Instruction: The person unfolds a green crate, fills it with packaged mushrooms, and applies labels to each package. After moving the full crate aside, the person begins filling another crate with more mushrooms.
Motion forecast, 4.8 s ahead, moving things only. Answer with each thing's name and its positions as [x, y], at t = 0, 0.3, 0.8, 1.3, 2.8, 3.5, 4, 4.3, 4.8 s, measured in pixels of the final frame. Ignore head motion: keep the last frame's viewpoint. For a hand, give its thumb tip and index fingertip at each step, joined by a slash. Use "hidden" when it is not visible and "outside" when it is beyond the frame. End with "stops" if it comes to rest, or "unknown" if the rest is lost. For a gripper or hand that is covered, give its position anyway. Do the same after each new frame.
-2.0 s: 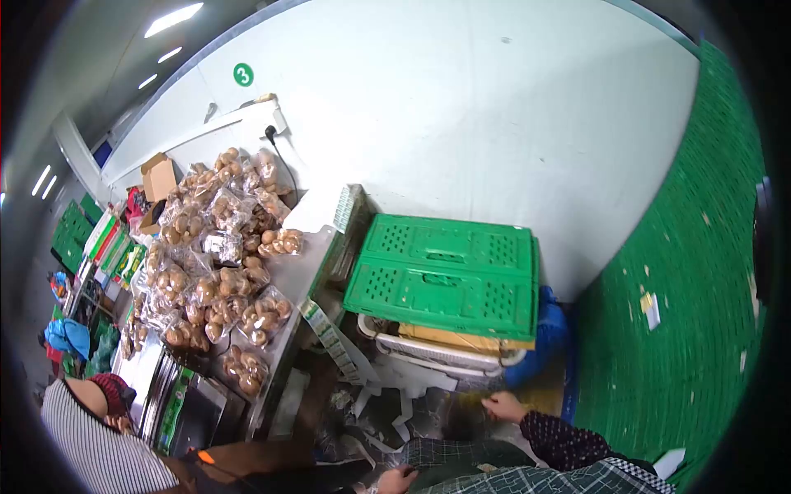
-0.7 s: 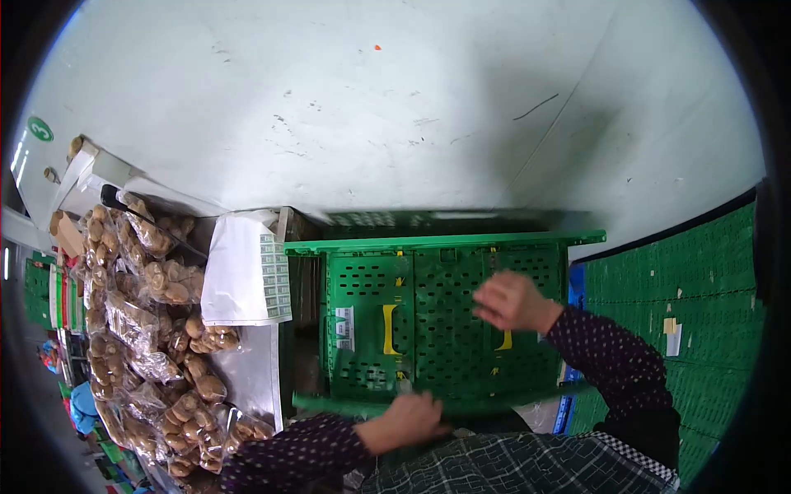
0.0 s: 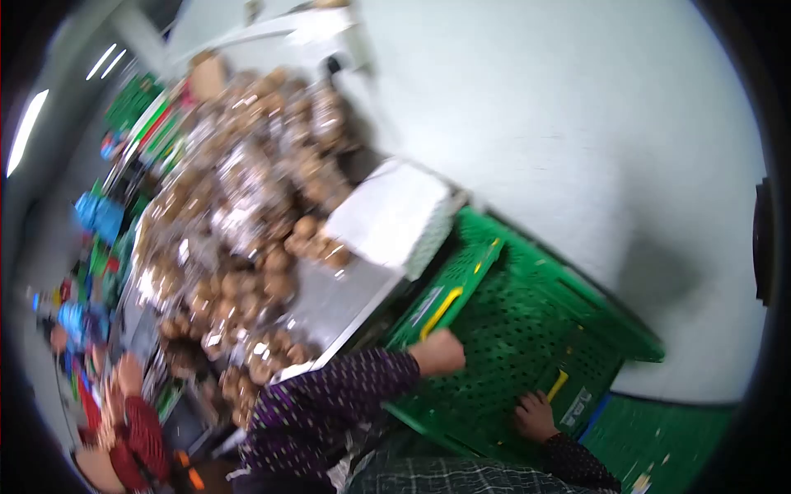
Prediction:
wrapped mushroom pack: [278, 354] [278, 354] [271, 357] [322, 369] [464, 278] stops
wrapped mushroom pack: [241, 395] [241, 395] [246, 394] [264, 403] [535, 326] stops
wrapped mushroom pack: [319, 243] [319, 243] [319, 243] [319, 243] [319, 243] [310, 295] [543, 335] [541, 323] [570, 347]
wrapped mushroom pack: [229, 303] [229, 303] [229, 303] [229, 303] [229, 303] [279, 338] [428, 340] [468, 336] [497, 307]
wrapped mushroom pack: hidden hidden hidden hidden [276, 282] [276, 282] [276, 282] [276, 282] [327, 283]
left hand: [443, 361]/[440, 360] [418, 334]/[414, 329] [242, 399]/[227, 407] [251, 405]/[253, 401] [248, 329]/[231, 343] [275, 349]/[274, 341] [420, 367]/[417, 334] [481, 355]/[472, 322] [352, 309]/[313, 285]
right hand: [511, 416]/[517, 411] [574, 425]/[588, 424] [276, 350]/[277, 321] [329, 380]/[343, 340] [330, 274]/[331, 250] [299, 291]/[318, 256] [549, 331]/[567, 317] [543, 327]/[569, 312] [576, 339]/[593, 328]

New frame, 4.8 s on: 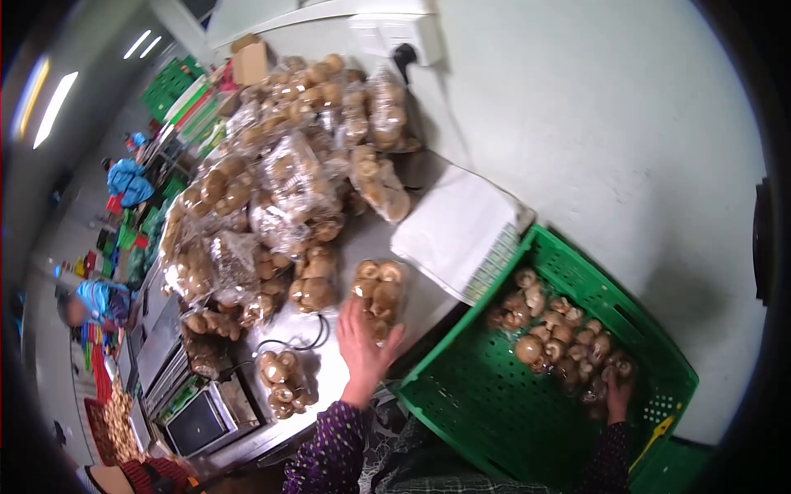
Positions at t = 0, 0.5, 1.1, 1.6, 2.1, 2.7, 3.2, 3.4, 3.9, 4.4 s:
wrapped mushroom pack: [608, 380] [574, 365] [603, 401] [605, 378] stops
wrapped mushroom pack: [377, 296] [380, 298] [380, 298] [380, 298] [380, 298] [372, 298] [360, 317] [506, 342] [474, 359] [476, 364]
wrapped mushroom pack: [315, 279] [304, 279] [327, 277] [340, 297] [628, 410] stops
wrapped mushroom pack: [284, 383] [284, 383] [284, 383] [284, 383] [284, 383] [284, 383] [281, 373] [286, 377] [400, 369] [508, 391]
left hand: [407, 332]/[366, 303] [324, 308]/[290, 292] [314, 279]/[317, 282] [314, 326]/[317, 309] [510, 424]/[507, 395] [380, 324]/[344, 313] [287, 381]/[263, 369] [285, 380]/[261, 367] [418, 401]/[363, 349] [477, 399]/[461, 369]
right hand: [615, 374]/[633, 363] [497, 325]/[521, 294] [616, 387]/[621, 388] [618, 368]/[626, 375] [641, 395]/[645, 393] [423, 323]/[438, 293] [360, 327]/[389, 288] [500, 354]/[526, 332] [473, 369]/[494, 361] [533, 382]/[524, 379]

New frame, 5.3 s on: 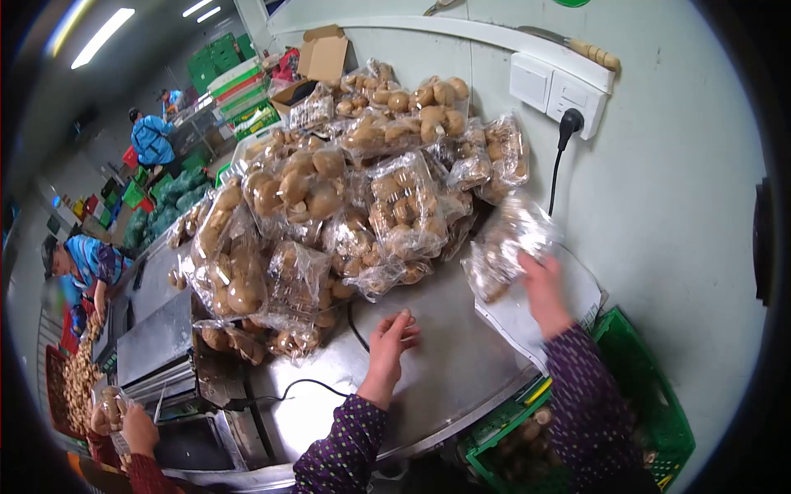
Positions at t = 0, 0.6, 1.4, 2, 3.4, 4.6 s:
wrapped mushroom pack: [509, 247] [559, 490] hidden hidden hidden [564, 484]
wrapped mushroom pack: hidden hidden hidden [254, 384] [606, 473] outside
left hand: [406, 312]/[408, 316] [555, 424]/[558, 413] [499, 420]/[492, 407] [287, 338]/[274, 345] [247, 285]/[235, 304] [368, 358]/[366, 343]
right hand: [519, 261]/[519, 246] outside/[567, 492] [575, 486]/[584, 471] [372, 389]/[376, 370] [618, 468]/[612, 460] outside/[603, 490]

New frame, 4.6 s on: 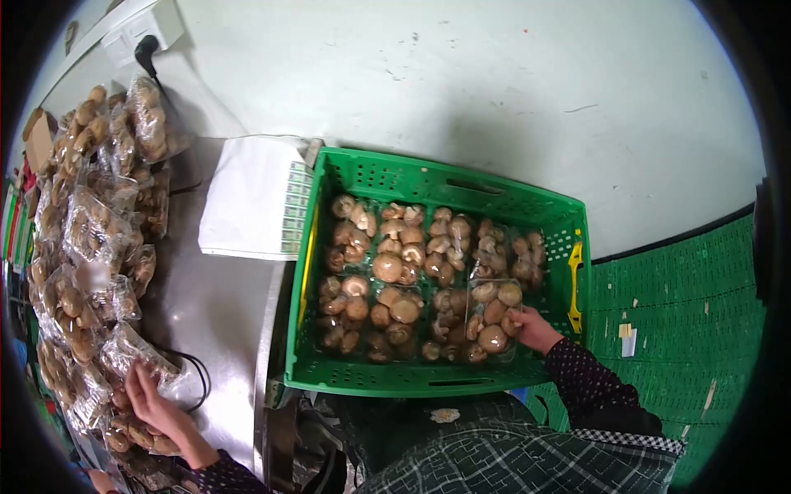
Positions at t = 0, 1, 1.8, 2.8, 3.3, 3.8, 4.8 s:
wrapped mushroom pack: [493, 319] hidden [487, 340] stops
wrapped mushroom pack: [142, 432] [169, 453] [547, 332] [525, 348] stops
strip of sticker labels: hidden hidden hidden [282, 413] [306, 409] [366, 427] [348, 408]
left hand: [139, 371]/[135, 360] [201, 471]/[186, 462] [414, 374]/[393, 362] [343, 416]/[328, 412] [308, 409]/[311, 400] [387, 419]/[377, 422] [369, 412]/[357, 406]
right hand: [511, 313]/[503, 304] [451, 338]/[441, 317] [526, 307]/[561, 282] [523, 274]/[534, 277] [416, 345]/[406, 322] [370, 398]/[360, 392] [367, 392]/[350, 384]

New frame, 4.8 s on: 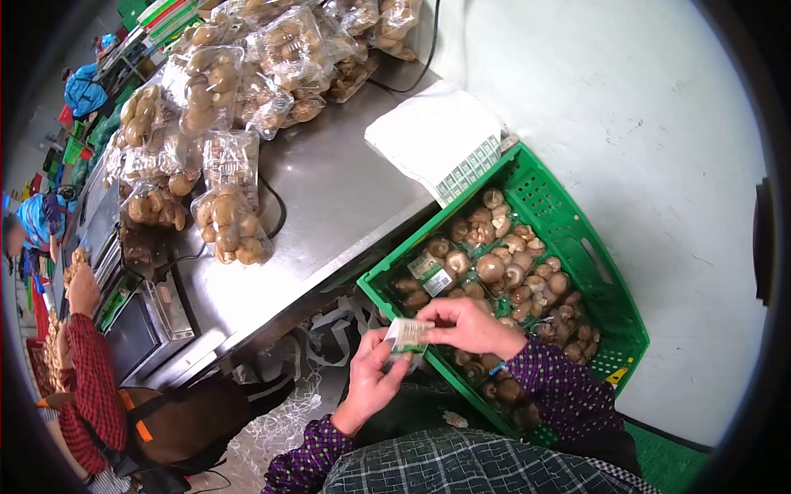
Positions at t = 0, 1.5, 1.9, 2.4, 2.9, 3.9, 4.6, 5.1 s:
strip of sticker labels: [407, 336] [451, 389] [454, 392] [460, 395] [461, 386] [445, 374] [471, 411] [491, 428]
left hand: [410, 356]/[406, 343] [446, 399]/[437, 393] [458, 398]/[453, 392] [459, 387]/[450, 388] [465, 390]/[457, 384] [437, 393]/[443, 379] [462, 415]/[460, 405] [480, 430]/[483, 423]
right hand: [424, 339]/[415, 322] [468, 372]/[468, 363] [470, 389]/[467, 379] [472, 388]/[466, 377] [468, 388]/[463, 370] [491, 349]/[490, 327] [482, 404]/[481, 397] [487, 432]/[486, 416]

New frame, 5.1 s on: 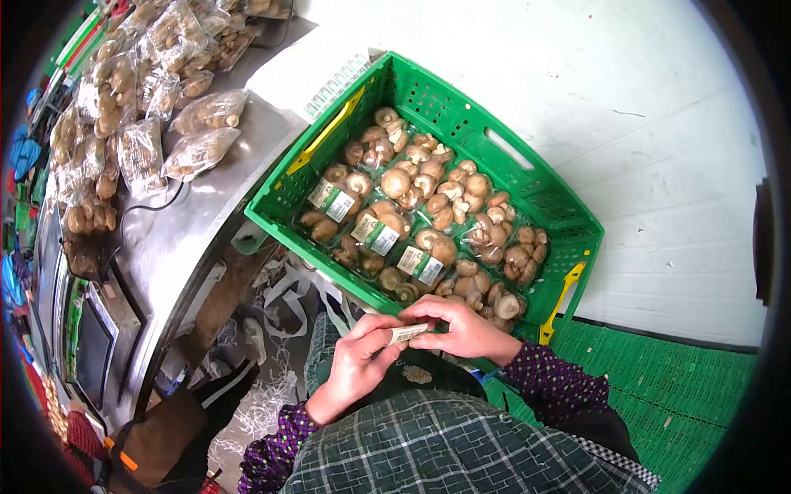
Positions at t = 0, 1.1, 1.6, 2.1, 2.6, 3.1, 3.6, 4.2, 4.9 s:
strip of sticker labels: [405, 336] [416, 345] [410, 351] [408, 331] [415, 328] [411, 338] [419, 335] [427, 330] [440, 330]
green and white label: hidden hidden hidden [474, 258] [457, 304] [465, 295] stops
left hand: [403, 344]/[402, 334] [417, 355]/[412, 347] [409, 357]/[410, 348] [402, 356]/[395, 346] [407, 352]/[407, 337] [417, 346]/[415, 333] [411, 356]/[392, 364] [416, 357]/[415, 339] [432, 356]/[420, 354]
right hand: [414, 346]/[408, 327] [425, 345]/[420, 336] [420, 351]/[413, 340] [478, 255]/[478, 249] [463, 301]/[456, 283] [427, 335]/[421, 324] [508, 311]/[498, 304] [456, 321]/[453, 302] [530, 251]/[529, 239]

